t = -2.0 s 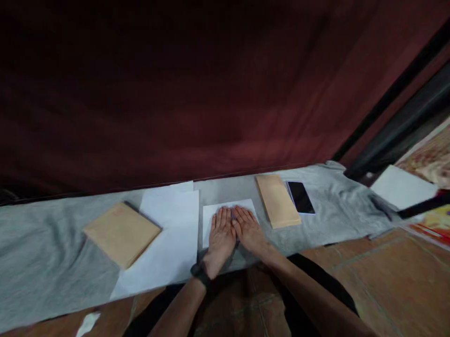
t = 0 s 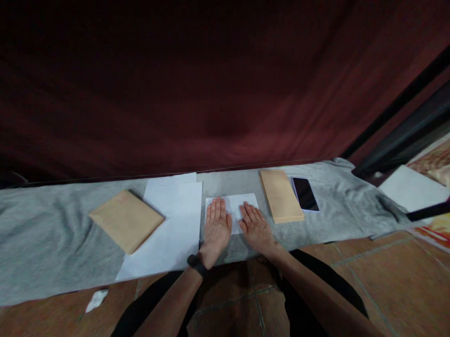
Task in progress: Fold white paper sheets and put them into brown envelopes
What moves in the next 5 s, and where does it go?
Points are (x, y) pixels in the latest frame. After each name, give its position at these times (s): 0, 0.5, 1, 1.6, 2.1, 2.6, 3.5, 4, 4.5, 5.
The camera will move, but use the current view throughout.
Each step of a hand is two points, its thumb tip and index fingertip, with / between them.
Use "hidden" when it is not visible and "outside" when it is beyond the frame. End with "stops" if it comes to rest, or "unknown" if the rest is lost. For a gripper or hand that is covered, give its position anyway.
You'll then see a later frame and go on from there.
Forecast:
left hand: (228, 217)/(223, 201) (239, 232)/(239, 216) unknown
right hand: (241, 222)/(241, 207) (245, 222)/(245, 208) (252, 223)/(251, 207) (252, 228)/(249, 212) (244, 230)/(243, 214) (256, 207)/(257, 197) (240, 223)/(239, 209) (244, 223)/(245, 207) (239, 222)/(237, 209) (243, 216)/(244, 203)

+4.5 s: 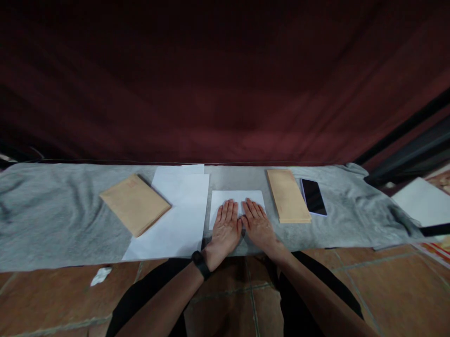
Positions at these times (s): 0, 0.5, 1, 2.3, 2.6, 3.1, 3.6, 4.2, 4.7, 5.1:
folded white paper sheet: (238, 210) (238, 209) (237, 209) (237, 213) (237, 202) (243, 195) (240, 208) stops
left hand: (238, 221)/(237, 204) (231, 209)/(227, 194) (233, 206)/(231, 193) (226, 206)/(228, 193) (227, 197)/(227, 180) (226, 209)/(232, 208) (229, 225)/(238, 220) (240, 213)/(241, 199) (237, 207)/(235, 194) (231, 208)/(228, 194)
right hand: (244, 218)/(243, 204) (248, 212)/(250, 199) (243, 205)/(243, 194) (248, 199)/(248, 194) (250, 188)/(247, 190) (256, 207)/(249, 207) (255, 215)/(248, 208) (245, 213)/(240, 200) (244, 206)/(243, 194) (249, 205)/(250, 192)

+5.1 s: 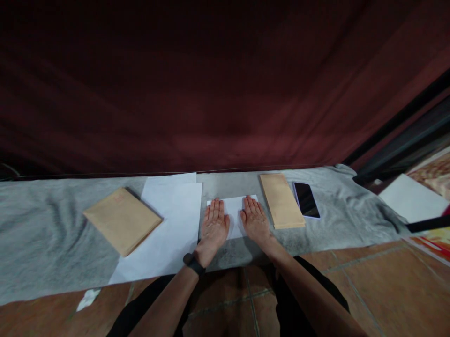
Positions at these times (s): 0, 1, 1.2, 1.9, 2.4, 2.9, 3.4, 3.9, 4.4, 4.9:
folded white paper sheet: (233, 217) (234, 217) (234, 217) (233, 217) (234, 217) (235, 218) (234, 217) (233, 217) (236, 218) (231, 208)
left hand: (225, 217)/(221, 203) (233, 223)/(232, 208) (230, 223)/(228, 207) (224, 225)/(222, 208) (232, 224)/(232, 208) (235, 225)/(233, 209) (228, 227)/(225, 211) (224, 226)/(223, 211) (228, 230)/(227, 213) (228, 224)/(228, 206)
right hand: (243, 213)/(244, 199) (240, 212)/(242, 200) (241, 212)/(243, 199) (242, 215)/(244, 201) (237, 217)/(235, 205) (240, 215)/(241, 202) (241, 212)/(245, 199) (237, 209)/(238, 197) (242, 203)/(240, 198) (249, 200)/(248, 202)

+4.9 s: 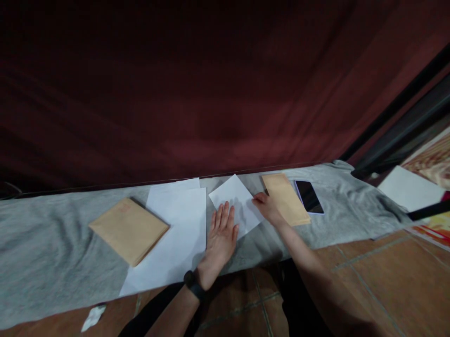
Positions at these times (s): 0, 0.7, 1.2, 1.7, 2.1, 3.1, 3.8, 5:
left hand: (235, 226)/(234, 207) (242, 235)/(241, 218) (229, 231)/(224, 215) unknown
right hand: (254, 200)/(252, 203) (244, 218)/(240, 207) (250, 221)/(249, 207) (252, 206)/(249, 199) (249, 203)/(247, 203) (245, 233)/(238, 218) (241, 251)/(237, 230) (255, 242)/(257, 223)

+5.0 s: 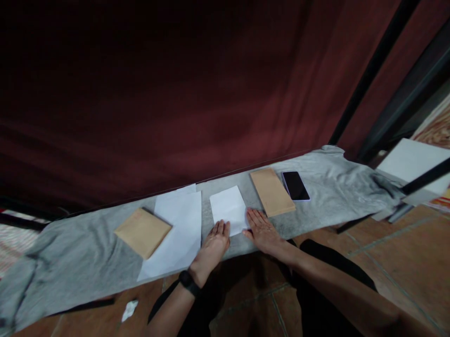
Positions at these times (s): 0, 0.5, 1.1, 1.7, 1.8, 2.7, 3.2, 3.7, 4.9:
left hand: (225, 239)/(229, 225) (222, 234)/(226, 230) (215, 237)/(224, 227) (215, 215)/(214, 222) (215, 212)/(214, 219) (215, 207)/(214, 208) (214, 207)/(213, 205) (230, 208)/(223, 199) (220, 210)/(213, 201)
right hand: (244, 233)/(245, 216) (247, 227)/(240, 224) (252, 227)/(241, 223) (246, 210)/(247, 215) (245, 207)/(245, 210) (240, 202)/(241, 194) (230, 211)/(229, 199) (235, 208)/(233, 197) (239, 209)/(239, 197)

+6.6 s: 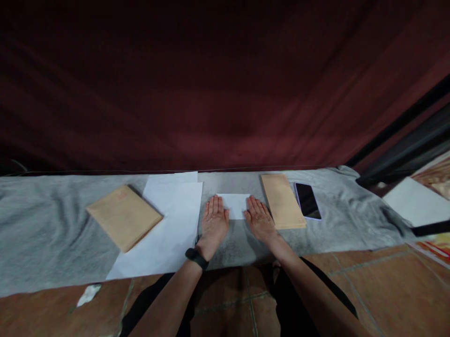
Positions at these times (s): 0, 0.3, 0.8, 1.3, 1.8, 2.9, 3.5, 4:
left hand: (228, 212)/(223, 198) (245, 216)/(245, 203) (231, 206)/(227, 194) (232, 212)/(232, 198) (234, 221)/(238, 208) (221, 211)/(217, 197) (236, 224)/(238, 208) (233, 221)/(227, 204)
right hand: (247, 213)/(248, 200) (248, 213)/(247, 200) (248, 213)/(250, 200) (240, 218)/(236, 206) (244, 208)/(244, 196) (247, 215)/(248, 201) (240, 222)/(238, 207) (243, 223)/(246, 206)

